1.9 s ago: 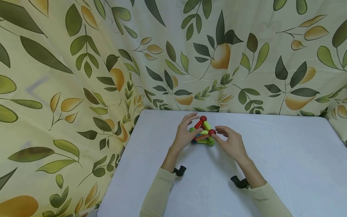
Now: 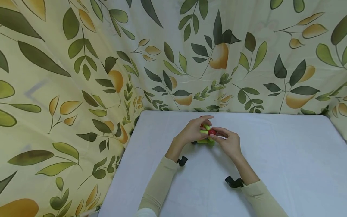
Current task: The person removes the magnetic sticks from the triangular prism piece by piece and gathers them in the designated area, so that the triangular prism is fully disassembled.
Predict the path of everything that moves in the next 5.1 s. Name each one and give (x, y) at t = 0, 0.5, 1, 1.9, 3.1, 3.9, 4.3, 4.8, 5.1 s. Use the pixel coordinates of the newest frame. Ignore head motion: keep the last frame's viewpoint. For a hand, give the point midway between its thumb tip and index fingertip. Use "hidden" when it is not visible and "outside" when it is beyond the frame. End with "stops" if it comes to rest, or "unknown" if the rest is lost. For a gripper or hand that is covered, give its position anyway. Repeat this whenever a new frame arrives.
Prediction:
red magnetic ball: (211, 133) (211, 133) (214, 132) (214, 133) (235, 129) (252, 129) (259, 129) stops
left hand: (217, 126) (217, 126) (212, 126) (220, 129) (217, 127) (201, 123) (200, 125) (197, 125) (198, 127)
right hand: (218, 131) (218, 131) (221, 131) (221, 131) (240, 127) (256, 127) (264, 128) stops

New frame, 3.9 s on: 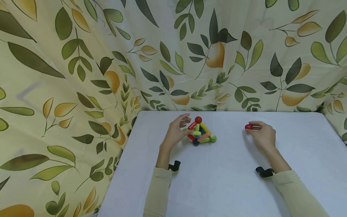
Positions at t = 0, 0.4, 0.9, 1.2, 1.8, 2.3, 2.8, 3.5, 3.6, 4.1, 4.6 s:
red magnetic ball: (249, 128) (257, 127) stops
short lime-green magnetic stick: (196, 133) (195, 133) (195, 133) (195, 133) (197, 133) (198, 132) (199, 133) (202, 133) stops
left hand: (198, 123) (198, 124) (195, 125) (195, 126) (197, 126) (198, 126) (199, 126) (203, 127) stops
right hand: (253, 126) (261, 126) (264, 128) (263, 127) (240, 124) (212, 131) (210, 133) (210, 133) (211, 133) (211, 132) (213, 131)

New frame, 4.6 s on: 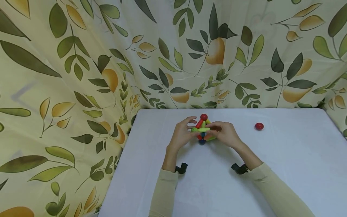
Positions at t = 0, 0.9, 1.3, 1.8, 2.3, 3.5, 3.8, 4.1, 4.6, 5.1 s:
short lime-green magnetic stick: (204, 130) (229, 125) (245, 127) (257, 130) (263, 133) (265, 136) stops
right hand: (213, 129) (238, 125) (253, 128) (265, 131) (272, 134) (272, 133) (261, 130) (251, 128) (235, 128) (221, 133)

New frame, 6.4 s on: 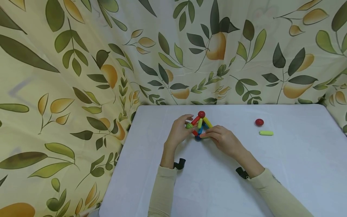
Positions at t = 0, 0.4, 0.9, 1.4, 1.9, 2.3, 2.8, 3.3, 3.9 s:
long salmon-pink magnetic stick: (205, 135) (206, 136) (205, 135) (205, 135) (205, 134) (207, 132) (216, 130) (230, 127) (240, 128)
right hand: (212, 138) (213, 136) (209, 137) (208, 137) (208, 137) (209, 135) (217, 132) (231, 129) (241, 129)

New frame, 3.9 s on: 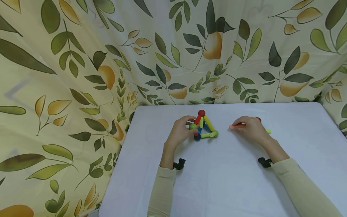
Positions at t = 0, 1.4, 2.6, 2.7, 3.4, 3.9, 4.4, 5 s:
short lime-green magnetic stick: (214, 133) (214, 133) (218, 130) (219, 130) (224, 130) (226, 131) (230, 129) (238, 129)
right hand: (238, 127) (225, 134) (223, 129) (224, 128) (227, 128) (227, 130) (231, 128) (240, 128)

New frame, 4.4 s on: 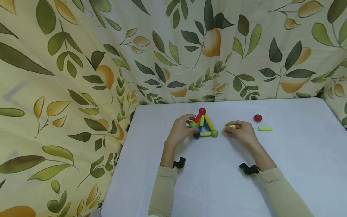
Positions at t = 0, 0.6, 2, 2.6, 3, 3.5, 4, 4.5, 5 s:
short lime-green magnetic stick: (230, 127) (238, 127) (266, 130) (264, 134) stops
right hand: (232, 126) (240, 125) (270, 130) (272, 131) (267, 126) (244, 121) (223, 122) (217, 119) (214, 121)

